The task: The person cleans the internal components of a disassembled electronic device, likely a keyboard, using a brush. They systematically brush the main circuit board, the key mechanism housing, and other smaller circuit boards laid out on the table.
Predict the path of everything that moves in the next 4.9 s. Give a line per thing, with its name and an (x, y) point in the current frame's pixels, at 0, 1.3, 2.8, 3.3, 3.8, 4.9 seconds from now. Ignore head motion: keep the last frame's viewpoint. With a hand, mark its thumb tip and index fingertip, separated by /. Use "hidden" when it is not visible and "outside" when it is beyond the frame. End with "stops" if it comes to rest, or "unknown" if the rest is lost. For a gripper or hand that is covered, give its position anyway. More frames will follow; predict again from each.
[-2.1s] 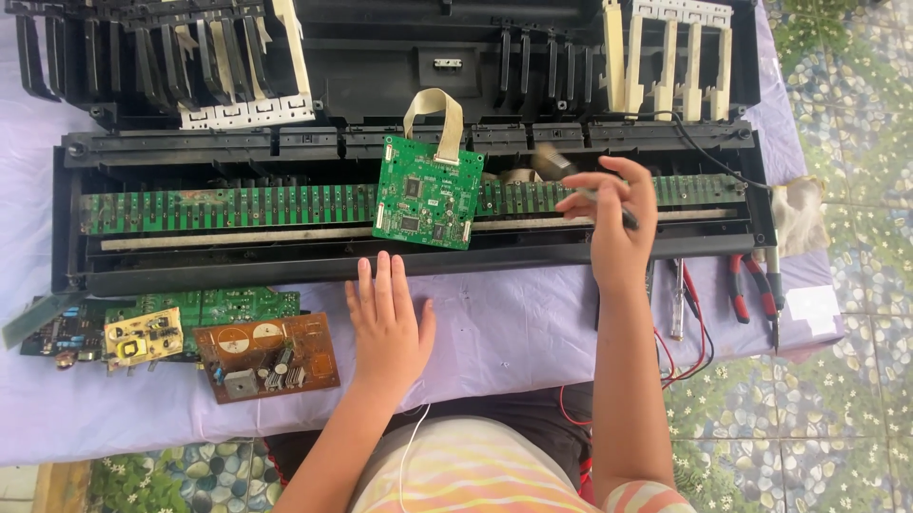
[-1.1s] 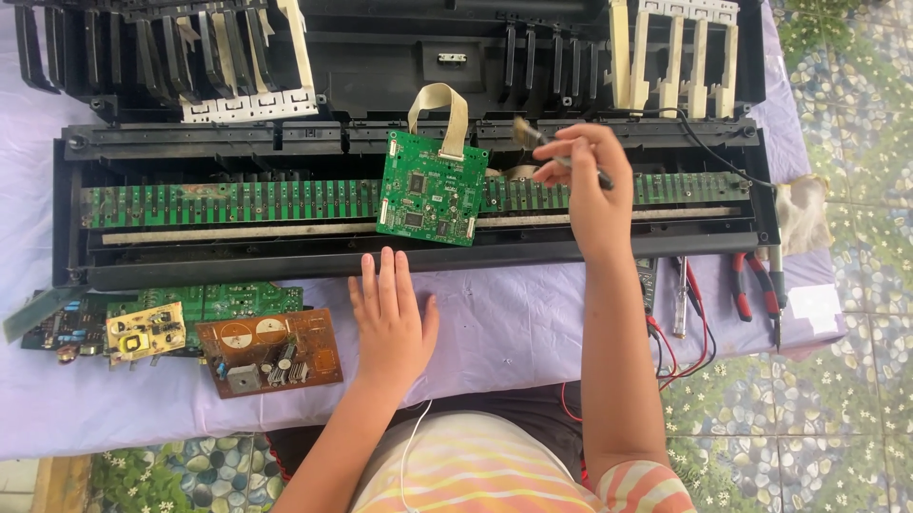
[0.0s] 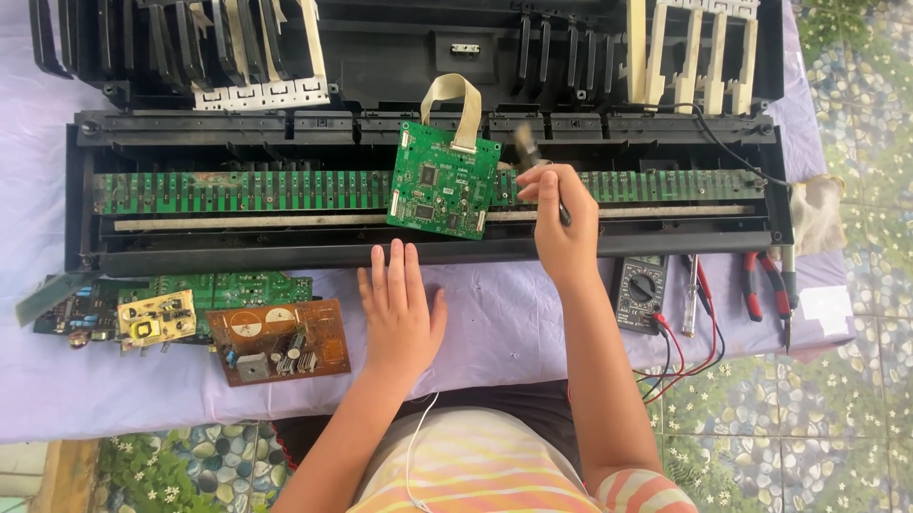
paint brush with dark handle: (542, 171) (600, 157) (612, 171) (686, 184) (727, 143) (639, 157)
right hand: (554, 172)/(526, 182) (653, 123)/(605, 148) (634, 161)/(608, 165) (714, 183)/(684, 203) (774, 143)/(726, 163) (644, 153)/(615, 152)

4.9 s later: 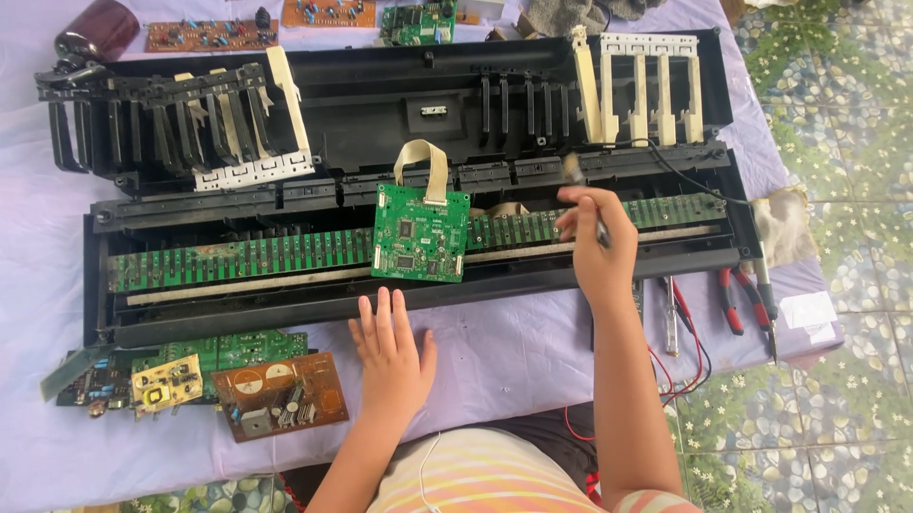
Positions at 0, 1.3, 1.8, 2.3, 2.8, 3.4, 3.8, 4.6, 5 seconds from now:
paint brush with dark handle: (586, 200) (737, 184) (749, 161) (729, 153) (690, 190) (691, 185) (715, 179) (736, 164) (646, 164)
right hand: (590, 196)/(565, 197) (760, 150)/(736, 154) (779, 135)/(743, 145) (770, 122)/(727, 141) (697, 173)/(670, 198) (729, 149)/(693, 170) (771, 148)/(717, 178) (800, 143)/(728, 168) (672, 130)/(645, 155)

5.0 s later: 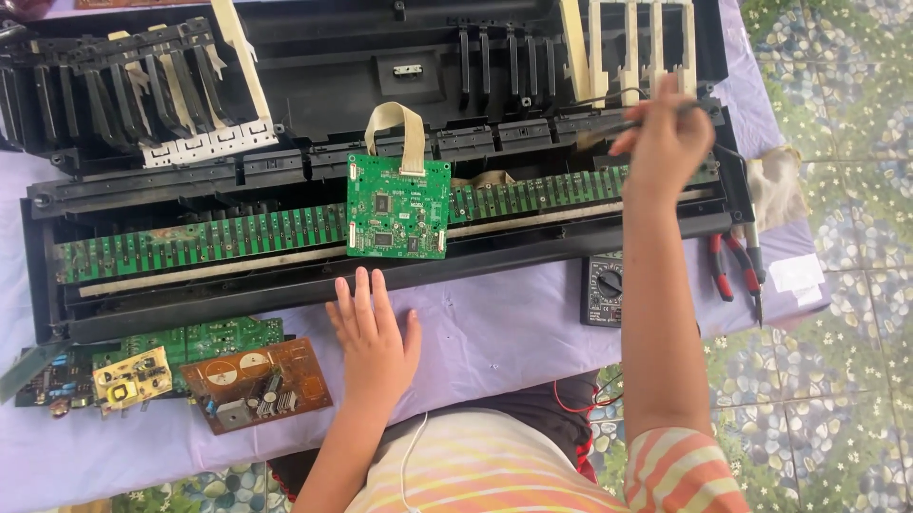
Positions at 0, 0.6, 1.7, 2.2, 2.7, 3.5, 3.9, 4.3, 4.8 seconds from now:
paint brush with dark handle: (638, 123) (694, 134) (557, 209) (531, 233) (730, 188) (666, 229) (679, 232) (541, 249) (582, 246)
right hand: (667, 83)/(636, 112) (756, 128)/(707, 129) (556, 208)/(535, 215) (529, 217)/(515, 216) (741, 167)/(725, 167) (672, 196)/(654, 205) (682, 215)/(664, 223) (546, 229)/(534, 248) (550, 225)/(556, 242)

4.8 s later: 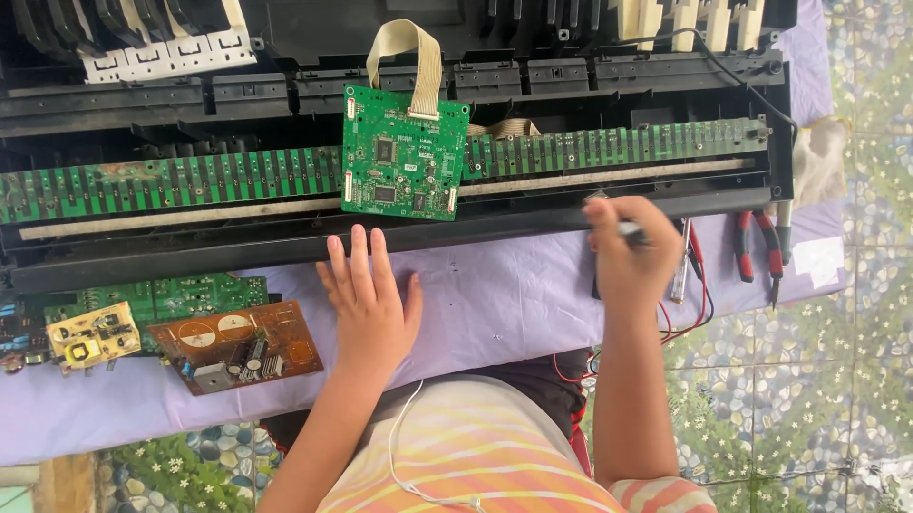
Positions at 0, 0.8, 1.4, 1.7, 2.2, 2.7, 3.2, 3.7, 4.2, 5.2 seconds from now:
paint brush with dark handle: (616, 221) (573, 210) (532, 200) (583, 223) (552, 214) (466, 212) (467, 197) (384, 235) (368, 209) (82, 227)
square green circuit board with ribbon cable: (404, 152) (404, 152) (404, 152) (421, 153) (402, 120) (414, 130) (401, 114) (424, 125) (432, 126) (432, 126)
left hand: (412, 277)/(381, 234) (414, 277)/(380, 235) (381, 218)/(337, 175) (386, 171)/(364, 160) (334, 128)/(334, 131) (324, 127)/(328, 130) (309, 104)/(318, 109) (312, 88)/(321, 78) (117, 380)/(95, 369) (70, 307)/(85, 267)
right hand: (583, 193)/(586, 214) (580, 208)/(565, 227) (528, 179)/(517, 207) (591, 212)/(573, 229) (528, 203)/(529, 214) (426, 196)/(427, 213) (447, 179)/(452, 220) (355, 249)/(351, 251) (352, 187)/(357, 233) (19, 223)/(52, 247)

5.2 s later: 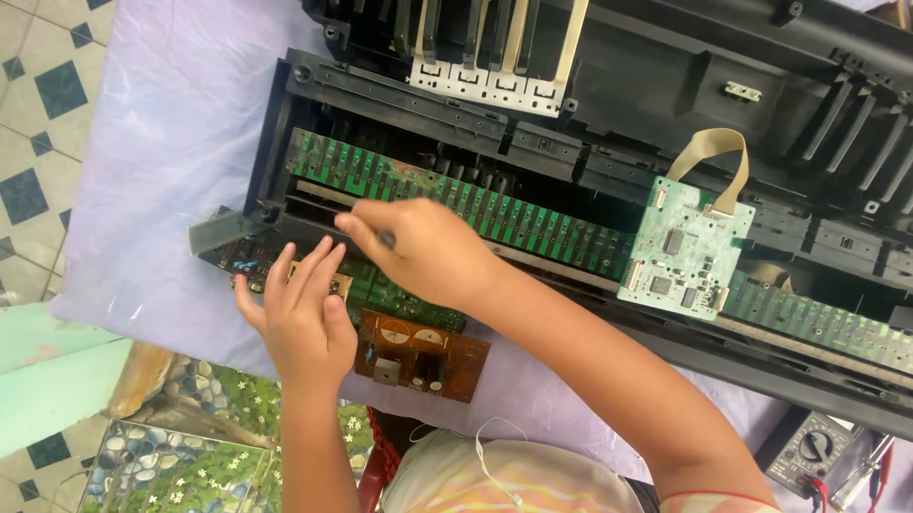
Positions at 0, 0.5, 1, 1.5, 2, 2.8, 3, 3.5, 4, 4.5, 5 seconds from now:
paint brush with dark handle: (379, 237) (374, 266) (348, 276) (296, 285) (384, 234) (313, 171) (259, 193) (220, 160) (223, 163) (437, 109) (527, 162)
small yellow circuit board: (325, 285) (316, 286) (310, 273) (324, 276) (339, 280) (337, 277) (333, 276) (328, 276) (327, 276) (325, 286) (326, 288)
left hand: (332, 292)/(338, 249) (269, 310)/(301, 259) (288, 309)/(311, 269) (274, 311)/(302, 276) (324, 330)/(341, 256) (311, 340)/(348, 262) (306, 340)/(348, 265) (303, 337)/(348, 267) (303, 332)/(345, 267) (295, 341)/(344, 275) (296, 334)/(346, 275)
right hand: (347, 223)/(346, 241) (328, 279)/(344, 293) (307, 305)/(345, 303) (269, 308)/(337, 306) (320, 244)/(396, 267) (277, 171)/(323, 219) (222, 189)/(244, 218) (225, 175)/(227, 172) (176, 178)/(190, 178) (390, 90)/(391, 126) (488, 118)/(493, 189)

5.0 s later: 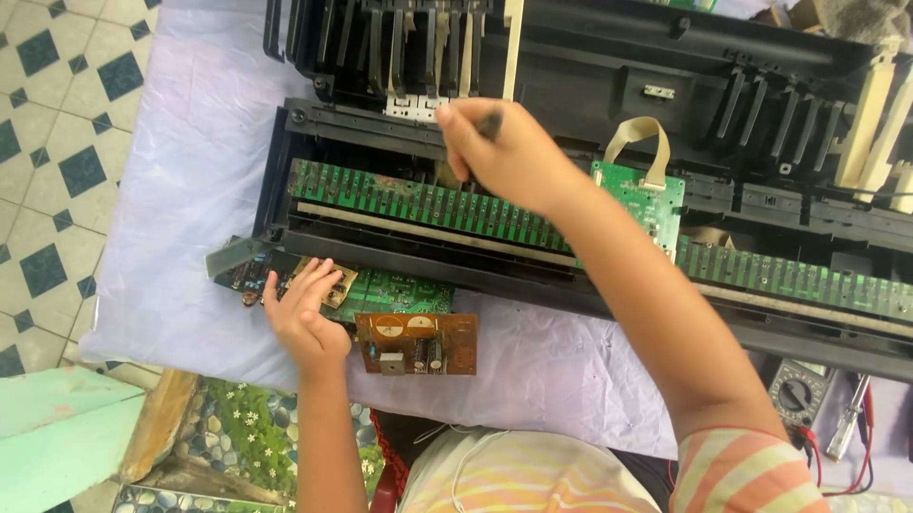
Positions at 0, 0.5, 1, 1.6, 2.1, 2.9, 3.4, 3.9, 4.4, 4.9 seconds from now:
paint brush with dark handle: (475, 145) (485, 161) (528, 203) (816, 349) (810, 330) outside outside outside outside (863, 328)
left hand: (302, 321)/(344, 276) (303, 321)/(343, 278) (309, 321)/(346, 275) (422, 381)/(416, 330) (594, 370)/(612, 344) (590, 359)/(602, 328) (588, 357)/(602, 326) (586, 357)/(598, 324) (582, 352)/(573, 309) (576, 351)/(569, 308)
right hand: (439, 113)/(453, 171) (453, 143)/(459, 188) (505, 186)/(521, 210) (842, 330)/(777, 355) (823, 302)/(793, 324) outside outside outside outside (853, 323)/(836, 317)

